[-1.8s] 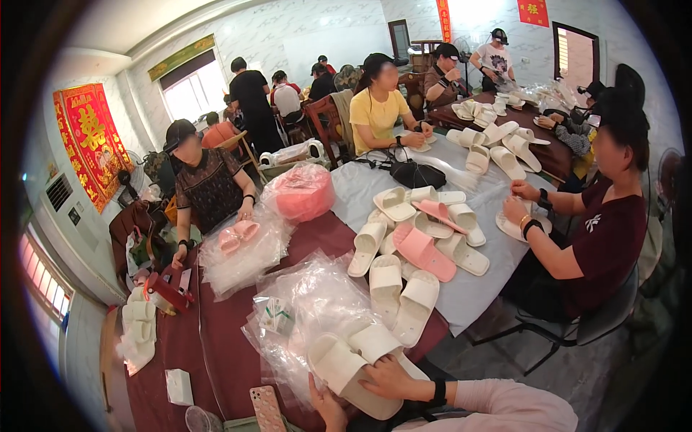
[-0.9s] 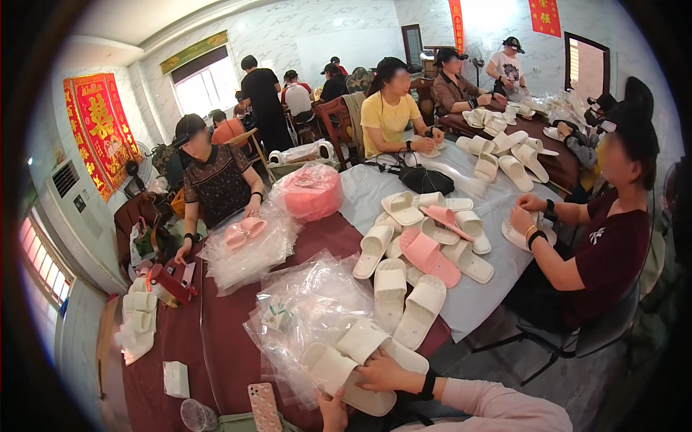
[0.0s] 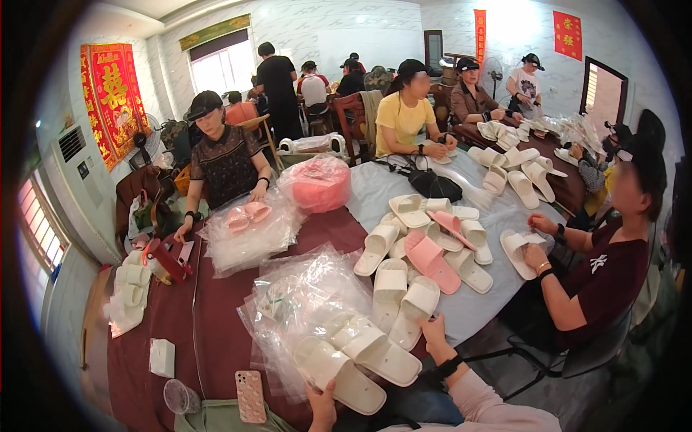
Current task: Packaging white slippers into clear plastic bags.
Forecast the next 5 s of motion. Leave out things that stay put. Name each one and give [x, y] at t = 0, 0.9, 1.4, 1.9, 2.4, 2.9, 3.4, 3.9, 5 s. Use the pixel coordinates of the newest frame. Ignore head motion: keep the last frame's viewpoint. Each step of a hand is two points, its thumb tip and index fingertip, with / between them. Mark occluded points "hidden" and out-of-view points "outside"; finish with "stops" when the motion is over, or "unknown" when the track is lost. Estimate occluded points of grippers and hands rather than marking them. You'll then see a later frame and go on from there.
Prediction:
pair of white slippers: [355, 362] [359, 361] [358, 364] [356, 368] [363, 387] [367, 388] [369, 384] [376, 369] [362, 354]
clear plastic bag: [328, 333] [332, 336] [334, 337] [342, 340] [346, 351] [354, 360] [356, 357] [358, 346] [350, 344]
left hand: [335, 382]/[316, 372] [342, 379]/[325, 373] [341, 378]/[322, 371] [338, 378]/[316, 368] [338, 394]/[320, 384] [344, 395]/[329, 386] [338, 388]/[330, 383] [337, 388]/[338, 374] [312, 380]/[329, 385]
right hand: [416, 319]/[434, 313] [386, 325]/[384, 299] [373, 330]/[377, 320] [393, 333]/[392, 330] [409, 354]/[405, 356] [420, 362]/[416, 362] [409, 385]/[403, 375] [412, 347]/[406, 341] [403, 321]/[391, 329]

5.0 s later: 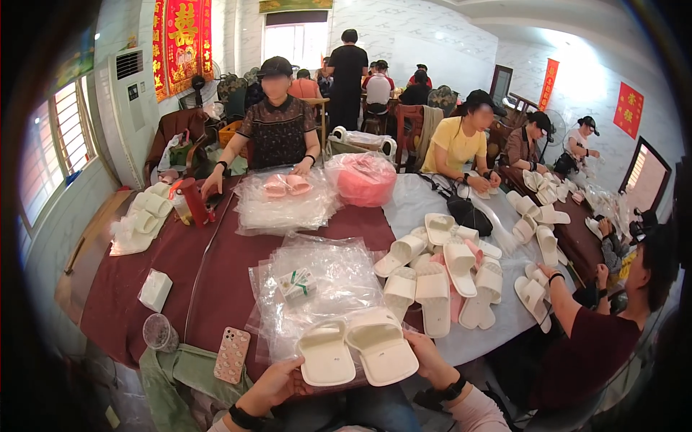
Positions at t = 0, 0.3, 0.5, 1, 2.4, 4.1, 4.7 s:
pair of white slippers: [356, 348] [348, 343] [350, 326] [343, 288] [335, 314] [354, 381] [333, 351]
clear plastic bag: [348, 335] [343, 342] [345, 344] [342, 324] [338, 325] [349, 376] [327, 356]
green woven sack: [189, 389] [189, 389] [189, 389] [189, 389] [189, 389] [189, 389] [212, 416]
left hand: [300, 357]/[314, 367] [282, 337]/[298, 350] [276, 323]/[292, 340] [275, 286]/[280, 305] [250, 288]/[253, 312] [332, 383]/[326, 402] [158, 335]/[165, 337]
right hand: [403, 329]/[389, 333] [404, 322]/[400, 335] [409, 301]/[401, 313] [412, 257]/[407, 278] [444, 259]/[435, 273] [365, 380]/[343, 345] [376, 359]/[376, 346]

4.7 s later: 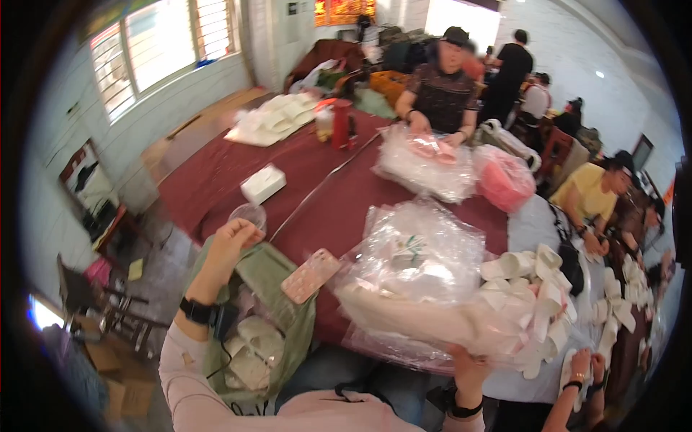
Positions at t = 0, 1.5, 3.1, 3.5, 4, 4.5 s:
pair of white slippers: [427, 322] [231, 323] hidden hidden hidden hidden
clear plastic bag: [424, 324] [240, 325] hidden hidden hidden hidden
pair of white slippers: [508, 308] hidden [482, 310] [501, 317] [505, 323] [444, 314]
green woven sack: [257, 324] [240, 320] [260, 300] stops
left hand: [250, 226]/[256, 231] [173, 324]/[174, 329] [383, 340]/[393, 326] stops
right hand: [451, 349]/[459, 336] [303, 334]/[302, 311] [499, 326]/[518, 321] [520, 328]/[533, 324] [539, 323]/[554, 317] [477, 321]/[488, 309]

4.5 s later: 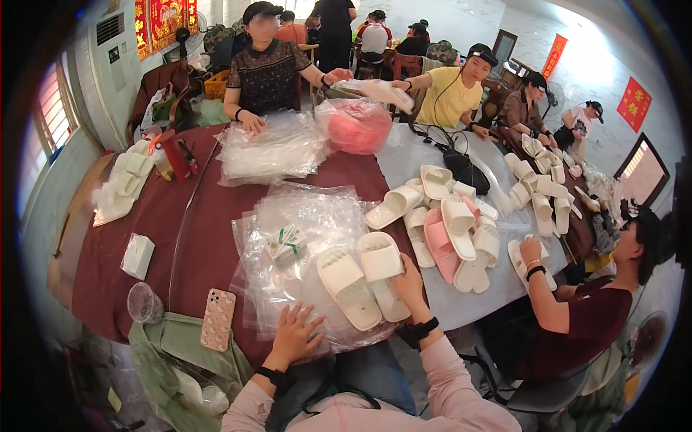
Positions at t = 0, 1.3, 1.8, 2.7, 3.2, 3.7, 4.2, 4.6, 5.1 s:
pair of white slippers: [363, 281] [360, 328] [362, 359] [364, 325] [343, 301] [345, 292] [362, 291] [374, 304] [378, 301]
clear plastic bag: hidden hidden [337, 303] [348, 291] [345, 291] [350, 285] [352, 287] [363, 302] [370, 294]
small white bundle with green tie: [285, 245] [285, 245] [285, 245] [285, 245] [285, 245] [285, 245] [285, 245] [285, 245] [300, 251]
left hand: [323, 334]/[324, 318] [321, 329]/[323, 318] [314, 303]/[321, 298] [321, 310]/[327, 297] [322, 321]/[331, 309] [329, 334]/[328, 310] [321, 325]/[331, 308] [340, 335]/[348, 318] [302, 267]/[290, 248]
right hand: [399, 271]/[403, 255] [382, 347]/[371, 331] [377, 376]/[361, 360] [346, 340]/[353, 332] [329, 310]/[332, 299] [328, 306]/[334, 302] [348, 306]/[350, 289] [368, 339]/[367, 320] [381, 303]/[375, 310]

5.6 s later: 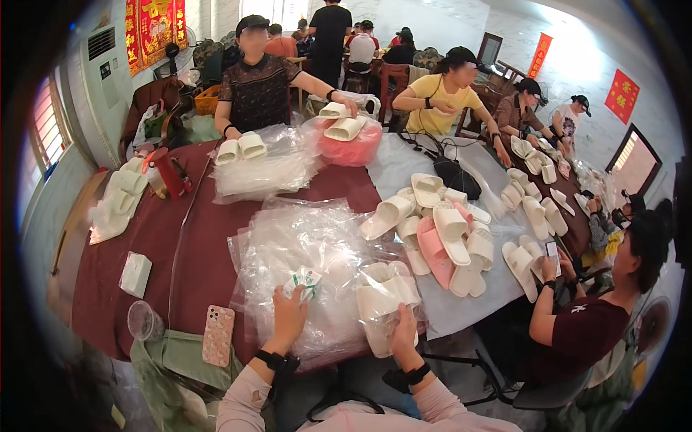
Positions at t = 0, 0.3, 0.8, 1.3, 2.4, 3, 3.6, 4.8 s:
pair of white slippers: [387, 305] [385, 308] [375, 301] [356, 309] [383, 319] [404, 344] [379, 344] [320, 355]
clear plastic bag: [384, 294] [386, 298] [371, 291] [347, 297] [384, 299] [404, 334] [375, 346] [318, 359]
small white bundle with green tie: [303, 284] [280, 259] stops
green woven sack: [184, 380] [184, 380] [184, 380] [184, 380] [184, 380] [184, 380] [184, 380] [205, 404]
left hand: [305, 301]/[300, 285] [286, 273]/[279, 260] [338, 312]/[323, 294] [353, 347]/[343, 325] [345, 343]/[355, 350] [318, 334]/[331, 341] [312, 341]/[334, 347] [195, 402]/[162, 395]
right hand: [403, 305]/[398, 300] [400, 307]/[394, 303] [382, 309]/[380, 302] [352, 320]/[354, 308] [414, 326]/[424, 318] [431, 310]/[430, 311] [406, 379]/[394, 328] [388, 340]/[384, 331]

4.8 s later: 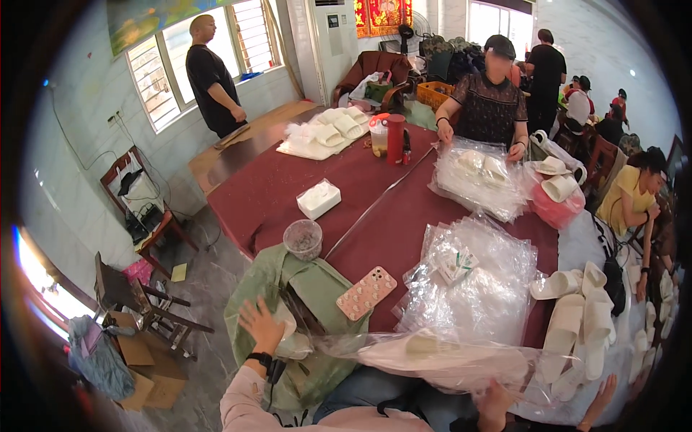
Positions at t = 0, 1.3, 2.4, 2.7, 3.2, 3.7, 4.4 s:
pair of white slippers: [443, 362] [308, 334] [308, 334] [308, 334] [308, 334] hidden hidden
clear plastic bag: [438, 364] [314, 337] [314, 337] [314, 337] [314, 337] hidden hidden
small white bundle with green tie: [456, 266] [456, 266] [456, 266] [460, 264] [465, 256] [466, 238] [459, 233]
green woven sack: [294, 329] [302, 314] [318, 304] stops
left hand: [284, 321]/[261, 296] [229, 328]/[227, 319] [448, 348]/[457, 330] [445, 349]/[452, 332] stops
right hand: [486, 387]/[491, 378] [323, 365]/[322, 351] [471, 344]/[480, 329] [451, 289]/[456, 268] [451, 269]/[448, 254] [460, 256]/[465, 239] [457, 277]/[464, 259]

